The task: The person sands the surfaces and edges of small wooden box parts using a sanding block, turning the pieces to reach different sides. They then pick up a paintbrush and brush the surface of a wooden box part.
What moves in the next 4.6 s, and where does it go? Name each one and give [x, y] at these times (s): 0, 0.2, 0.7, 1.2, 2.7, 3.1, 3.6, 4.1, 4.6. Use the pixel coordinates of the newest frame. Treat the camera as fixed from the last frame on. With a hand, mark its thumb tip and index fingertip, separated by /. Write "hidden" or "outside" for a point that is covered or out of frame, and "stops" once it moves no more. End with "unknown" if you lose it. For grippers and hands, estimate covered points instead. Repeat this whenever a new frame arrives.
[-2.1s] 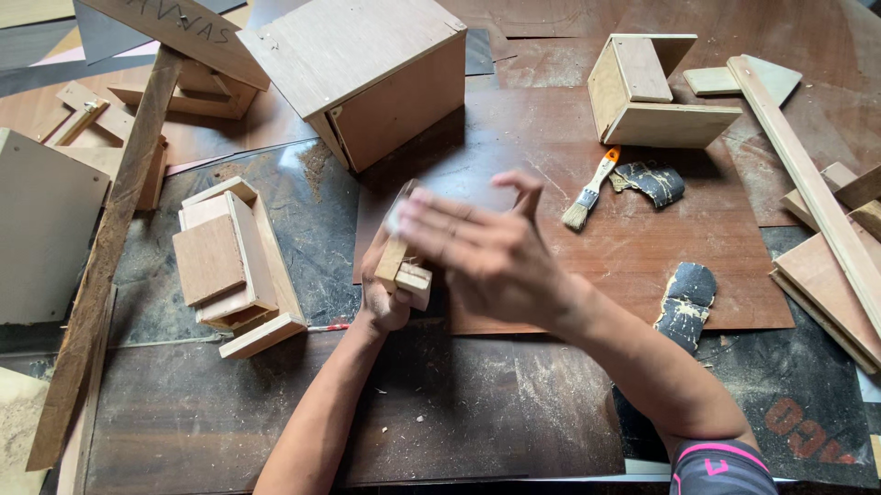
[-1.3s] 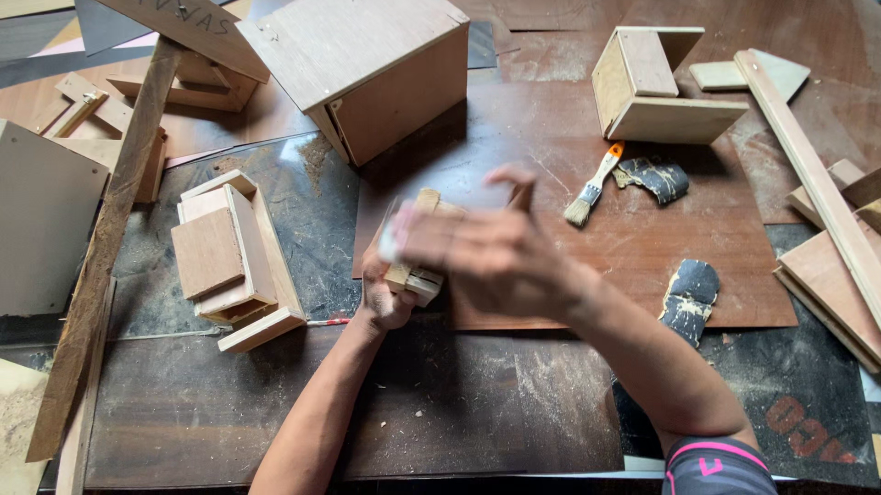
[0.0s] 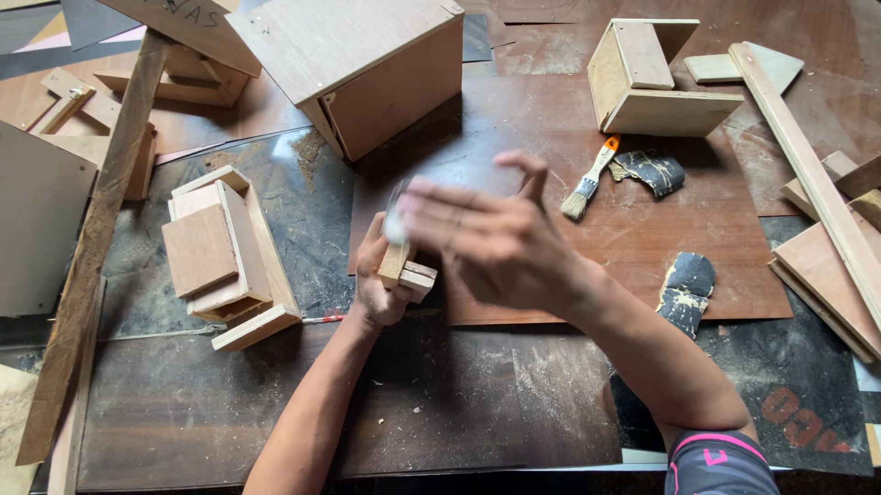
small wooden box part: [405, 261] [408, 242] [410, 258] [428, 225] [421, 252] [425, 237] [427, 246] [430, 229] [431, 225]
piece of sandpaper with pale backing: [405, 213] [410, 218] [409, 217] [387, 273] [413, 190] [391, 246] [424, 175] [388, 260] [389, 259]
left hand: [410, 291]/[422, 230] [403, 298]/[413, 221] [415, 298]/[431, 229] [415, 300]/[414, 225] [409, 290]/[418, 215] [410, 295]/[422, 234] [406, 298]/[414, 209] [407, 300]/[413, 218] [405, 304]/[413, 222]
right hand: [435, 244]/[398, 246] [435, 280]/[391, 273] [439, 257]/[407, 251] [428, 278]/[404, 284] [434, 221]/[413, 223] [436, 237]/[411, 259] [453, 200]/[435, 199] [422, 270]/[402, 274] [438, 242]/[409, 263]

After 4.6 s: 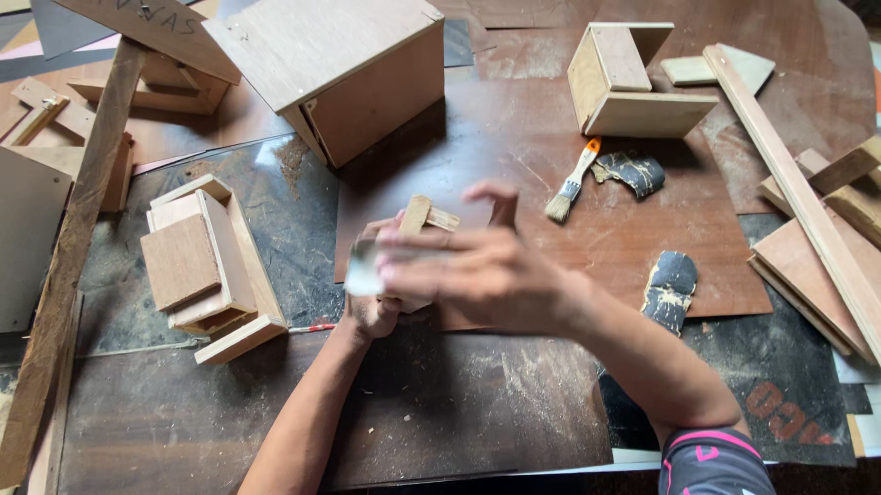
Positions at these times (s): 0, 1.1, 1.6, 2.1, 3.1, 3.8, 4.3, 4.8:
small wooden box part: [417, 230] [404, 258] [392, 252] [398, 257] [396, 260] [395, 254] [403, 225] [414, 230]
piece of sandpaper with pale backing: [374, 265] [379, 224] [370, 240] [389, 191] [388, 190] [389, 183] [363, 250] [372, 275]
left hand: [393, 310]/[399, 227] [405, 303]/[423, 236] [381, 299]/[392, 219] [391, 302]/[403, 213] [386, 299]/[406, 228] [383, 290]/[406, 226] [384, 288]/[401, 232] [406, 308]/[415, 233]
right hand: [424, 247]/[395, 269] [419, 242]/[382, 257] [416, 257]/[389, 263] [425, 230]/[390, 219] [417, 238]/[392, 230] [416, 224]/[383, 218] [409, 253]/[373, 263] [426, 273]/[387, 283]

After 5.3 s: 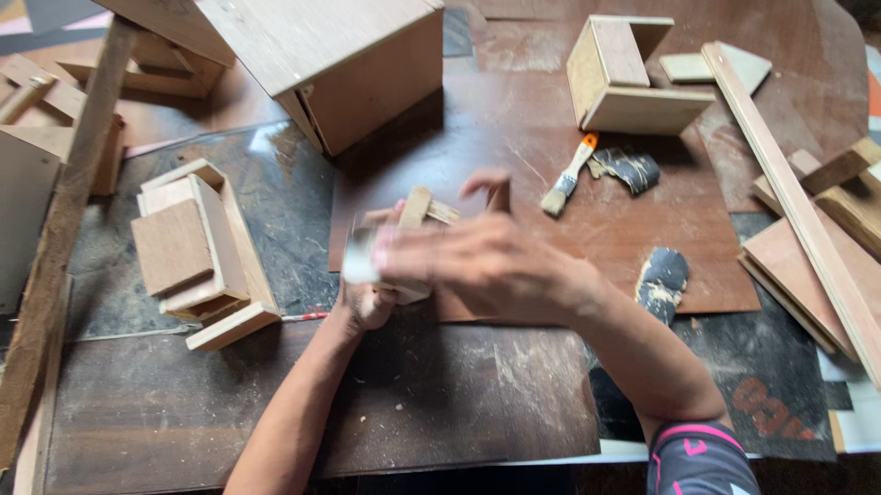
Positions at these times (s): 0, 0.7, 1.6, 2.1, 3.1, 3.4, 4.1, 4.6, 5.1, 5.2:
small wooden box part: [417, 224] [400, 250] [417, 226] [399, 260] [403, 253] [396, 258] [420, 228] [415, 233] [415, 231] [404, 251]
piece of sandpaper with pale backing: [369, 252] [398, 179] [372, 268] [388, 209] [397, 190] [385, 208] [373, 269] [372, 290] [371, 279] [387, 212]
left hand: [399, 300]/[407, 220] [382, 292]/[401, 209] [397, 301]/[399, 207] [388, 295]/[413, 228] [385, 291]/[405, 210] [389, 286]/[412, 227] [412, 291]/[403, 204] [420, 267]/[402, 210] [418, 270]/[401, 208] [391, 288]/[414, 222]
right hand: [426, 247]/[383, 260] [426, 215]/[393, 211] [434, 252]/[391, 268] [435, 224]/[392, 235] [446, 215]/[404, 208] [429, 229]/[396, 229] [430, 252]/[388, 274] [430, 275]/[396, 291] [435, 275]/[394, 280] [432, 222]/[389, 220]

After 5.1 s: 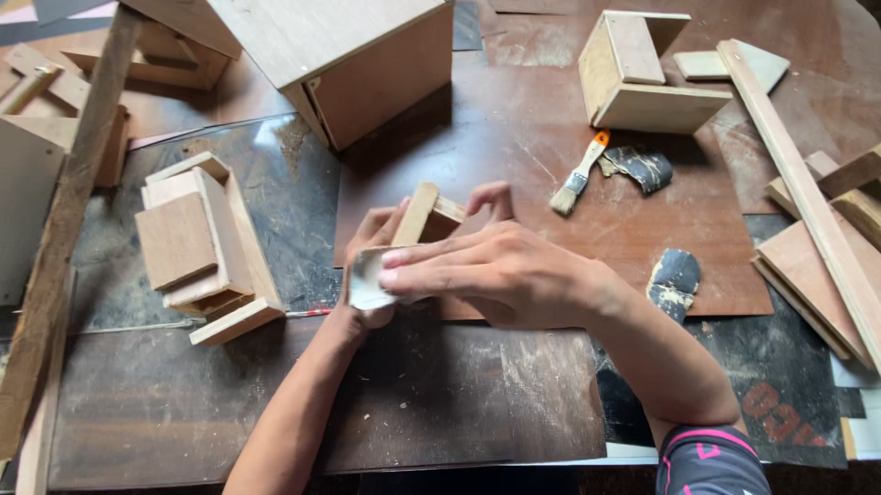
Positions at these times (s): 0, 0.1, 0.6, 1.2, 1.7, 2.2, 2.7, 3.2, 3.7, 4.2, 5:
small wooden box part: [421, 228] [411, 248] [416, 238] [409, 248] [415, 245] [409, 247] [407, 247] [413, 245] [411, 244] stops
piece of sandpaper with pale backing: [377, 276] [394, 209] [389, 238] [406, 183] [417, 168] [413, 179] [408, 188] [417, 175] [417, 176] [405, 202] [408, 182]
left hand: [425, 268]/[408, 205] [397, 286]/[421, 218] [397, 293]/[416, 211] [395, 292]/[415, 210] [394, 291]/[410, 202] [392, 286]/[412, 204] [389, 286]/[415, 211] [398, 290]/[410, 200] [394, 289]/[413, 205] [389, 290]/[416, 230] [388, 291]/[416, 218]
right hand: [442, 274]/[401, 278] [440, 219]/[396, 217] [439, 233]/[402, 229] [441, 220]/[406, 217] [452, 205]/[413, 202] [448, 225]/[416, 215] [448, 220]/[408, 210] [456, 210]/[418, 204] [455, 216]/[419, 206] [466, 211]/[411, 213] [460, 215]/[414, 204]

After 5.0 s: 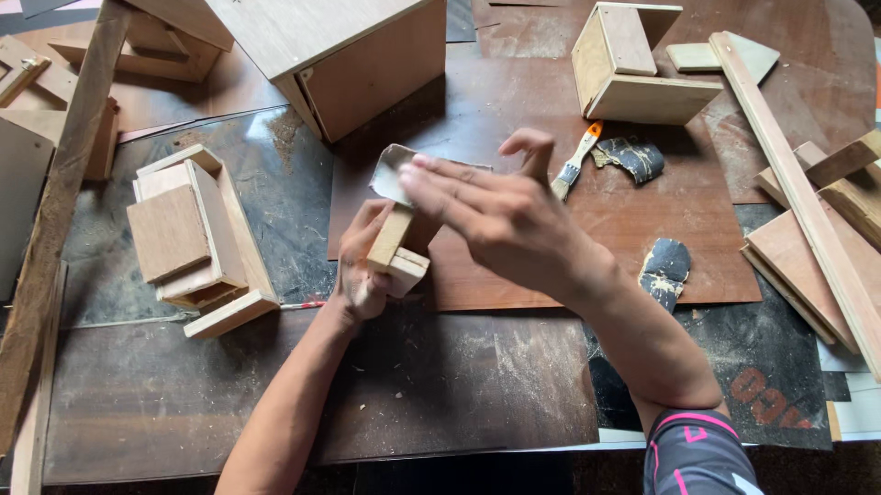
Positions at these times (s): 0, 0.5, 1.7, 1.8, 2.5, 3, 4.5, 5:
small wooden box part: [401, 241] [403, 237] [406, 242] [407, 238] [411, 252] [423, 222] stops
piece of sandpaper with pale backing: [402, 173] [404, 172] [386, 218] [409, 165] [398, 206] [393, 252] [385, 249] [393, 249]
left hand: [383, 283]/[410, 210] [386, 279]/[411, 208] [389, 277]/[405, 195] [387, 283]/[411, 195] [397, 287]/[425, 227] [400, 276]/[414, 213] [390, 283]/[411, 218] [392, 290]/[412, 197]
right hand: [454, 206]/[407, 195] [450, 207]/[412, 196] [436, 240]/[400, 238] [453, 209]/[412, 201] [446, 215]/[399, 226] [444, 226]/[398, 222] [448, 238]/[398, 249] [458, 246]/[415, 270]

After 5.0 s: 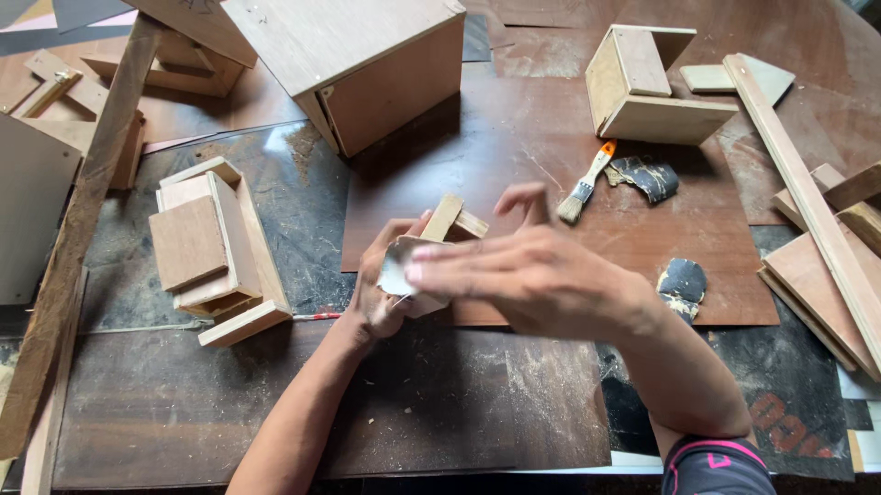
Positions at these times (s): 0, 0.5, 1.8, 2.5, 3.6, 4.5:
small wooden box part: [439, 234] [436, 230] [435, 240] [419, 245] [355, 251] [376, 249]
piece of sandpaper with pale backing: [407, 264] [403, 257] [386, 298] [513, 171] [389, 216] [399, 268]
left hand: [405, 304]/[426, 211] [399, 301]/[423, 227] [436, 266]/[428, 216] [391, 287]/[424, 227] [348, 295]/[369, 215] [352, 287]/[372, 229]
right hand: [472, 262]/[428, 285] [461, 270]/[421, 274] [444, 282]/[402, 305] [541, 148]/[529, 111] [412, 285]/[382, 218] [422, 309]/[409, 268]

